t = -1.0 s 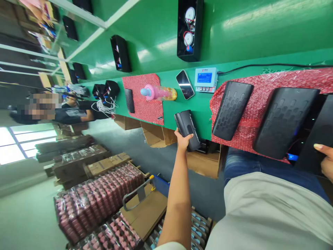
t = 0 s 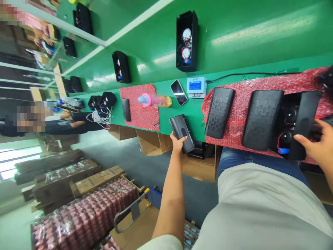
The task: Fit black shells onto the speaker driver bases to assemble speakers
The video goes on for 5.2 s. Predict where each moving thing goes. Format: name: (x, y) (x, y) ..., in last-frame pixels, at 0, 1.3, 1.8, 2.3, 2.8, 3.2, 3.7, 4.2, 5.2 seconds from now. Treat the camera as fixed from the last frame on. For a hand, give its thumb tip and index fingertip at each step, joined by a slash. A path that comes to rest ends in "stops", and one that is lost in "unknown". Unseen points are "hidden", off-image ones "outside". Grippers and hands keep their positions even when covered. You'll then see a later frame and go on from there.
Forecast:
black speaker shell: (182, 133) (182, 129) stops
black speaker shell: (305, 125) outside outside (316, 121) (306, 116) (305, 119) (305, 118) (305, 119) (301, 121)
left hand: (187, 137)/(174, 132) (187, 133)/(173, 129) (195, 131)/(175, 128) stops
right hand: (290, 135)/(305, 123) outside outside (305, 126)/(313, 106) (287, 123)/outside (283, 125)/outside (284, 126)/outside (283, 125)/outside (284, 117)/outside

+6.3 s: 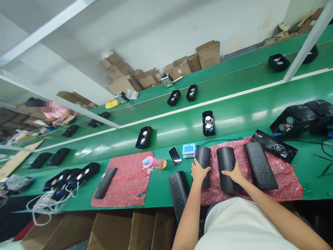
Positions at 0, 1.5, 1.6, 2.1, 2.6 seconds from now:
black speaker with shell: (228, 169) (232, 173) (230, 172) (245, 182) (258, 188)
left hand: (209, 168)/(195, 159) (227, 175)/(210, 161) (233, 173)/(212, 158) (241, 174)/(223, 160) (254, 179)/(233, 162)
right hand: (223, 171)/(233, 159) (228, 179)/(239, 159) (229, 181)/(237, 157) (243, 183)/(244, 157) (253, 187)/(253, 161)

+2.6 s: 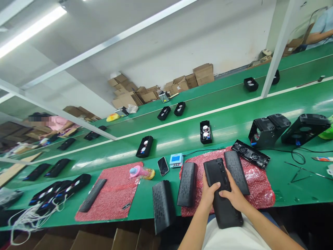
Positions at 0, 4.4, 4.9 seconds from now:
black speaker with shell: (223, 192) (165, 210) (162, 209)
speaker driver base: (206, 132) (217, 183) (216, 185)
left hand: (219, 184)/(207, 170) (152, 224)/(151, 225) (150, 221)/(151, 221)
right hand: (221, 192)/(225, 169) (211, 204)/(213, 187) (207, 206)/(211, 189)

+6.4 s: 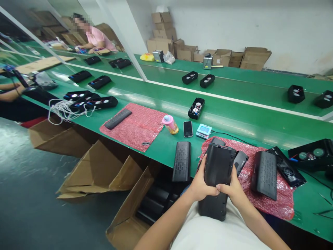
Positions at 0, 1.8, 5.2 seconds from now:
black speaker shell: (264, 175) (264, 175) (272, 183)
black speaker with shell: (217, 181) (244, 167) (260, 119)
left hand: (219, 193)/(206, 154) (247, 180)/(228, 144) unknown
right hand: (217, 184)/(227, 160) (246, 165)/(247, 153) (277, 184)/(272, 179)

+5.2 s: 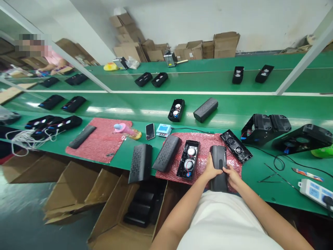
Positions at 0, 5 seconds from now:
black speaker shell: (219, 168) (212, 165)
right hand: (222, 167)/(222, 164) (225, 132)/(224, 129)

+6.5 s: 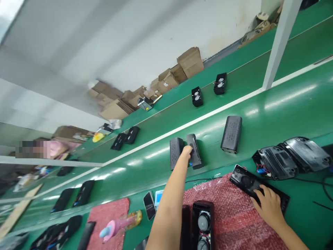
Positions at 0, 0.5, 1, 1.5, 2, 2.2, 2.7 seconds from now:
speaker driver base: (195, 151) (196, 194) outside outside (244, 245) (244, 240) (247, 240)
black speaker shell: (259, 190) (260, 185) (275, 209) (275, 207) (283, 216) (284, 213) (280, 211)
left hand: (193, 141)/(194, 144) (176, 181)/(189, 181) outside outside outside outside outside
right hand: (255, 197)/(255, 192) (260, 202)/(257, 193) (279, 237)/(273, 220) (286, 240)/(275, 225) (299, 232)/(295, 225) (298, 232)/(297, 219) (281, 235)/(299, 215)

